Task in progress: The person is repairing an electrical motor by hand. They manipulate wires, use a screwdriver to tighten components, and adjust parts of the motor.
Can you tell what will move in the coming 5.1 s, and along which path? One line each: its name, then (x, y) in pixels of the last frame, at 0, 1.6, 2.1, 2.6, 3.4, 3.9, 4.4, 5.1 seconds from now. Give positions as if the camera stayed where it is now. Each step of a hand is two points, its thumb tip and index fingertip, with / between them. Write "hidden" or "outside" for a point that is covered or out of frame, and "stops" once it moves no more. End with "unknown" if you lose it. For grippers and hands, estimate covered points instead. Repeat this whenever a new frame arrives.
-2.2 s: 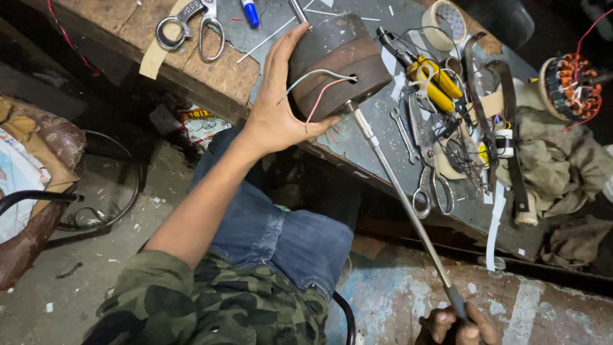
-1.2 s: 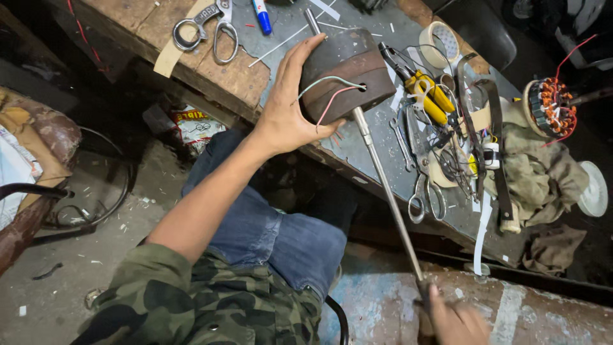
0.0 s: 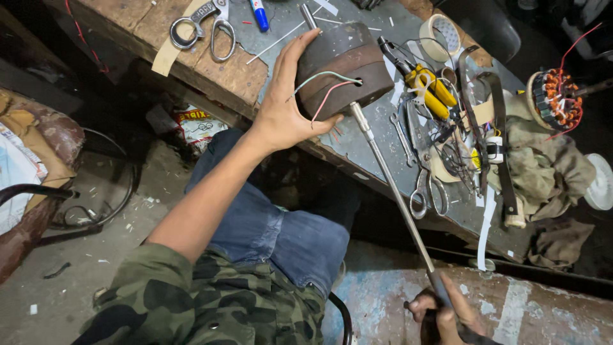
brown cylindrical motor with wires: (343, 70) (339, 73) (337, 67) (337, 66) (341, 71) (352, 71) (360, 73) (347, 65)
long T-handle socket wrench: (407, 218) (485, 158) hidden hidden hidden (488, 147) stops
left hand: (335, 121)/(312, 32) (331, 124)/(304, 33) (328, 120)/(305, 29) (322, 115)/(300, 28) (326, 117)/(297, 32) (337, 110)/(309, 29) (352, 103)/(324, 17) (336, 109)/(309, 24)
right hand: (451, 309)/(444, 273) (463, 218)/(494, 191) (371, 158)/(386, 146) (342, 98)/(345, 103) (338, 101)/(352, 100) (343, 95)/(361, 95) (350, 96)/(366, 89) (349, 96)/(361, 92)

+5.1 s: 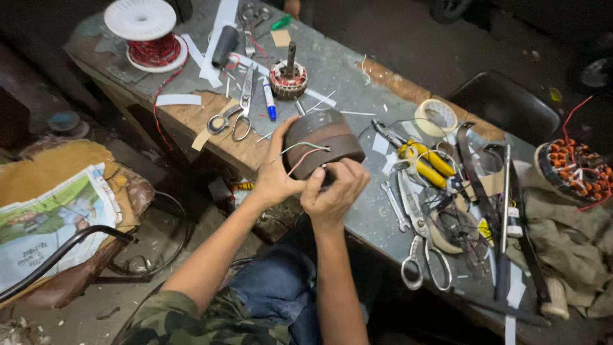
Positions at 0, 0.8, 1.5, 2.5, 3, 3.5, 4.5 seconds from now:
brown cylindrical motor with wires: (322, 143) (325, 146) (357, 146) (338, 157) (332, 165) (325, 161) (326, 158)
left hand: (319, 178)/(294, 116) (305, 113)/(316, 106) (322, 111)/(341, 98) unknown
right hand: (321, 166)/(332, 163) (349, 156)/(354, 164) (402, 158)/(430, 145) (363, 165)/(375, 158) (356, 171)/(357, 177) (354, 175)/(353, 177) (342, 183)/(351, 185)

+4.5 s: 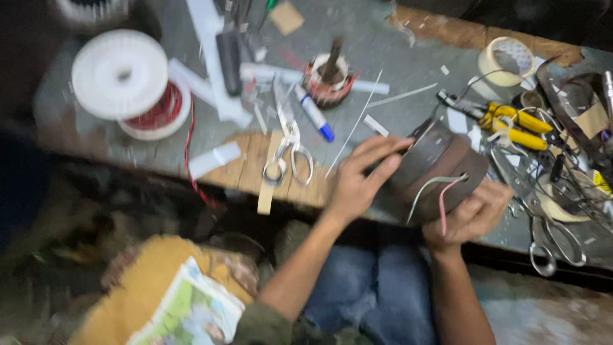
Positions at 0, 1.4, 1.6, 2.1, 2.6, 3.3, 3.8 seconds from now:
brown cylindrical motor with wires: (436, 172) (429, 178) (427, 178) (410, 176) (413, 178) (429, 174) (431, 170)
left hand: (396, 160)/(402, 142) (374, 180)/(375, 164) (371, 179)/(371, 164) (349, 179)/(346, 160) (351, 175)/(347, 155) (374, 168)/(375, 152) (381, 161)/(385, 146)
right hand: (469, 198)/(467, 190) (453, 223)/(457, 217) (450, 221)/(456, 215) (437, 218)/(452, 211) (438, 225)/(460, 207) (454, 204)/(458, 199) (461, 201)/(461, 198)

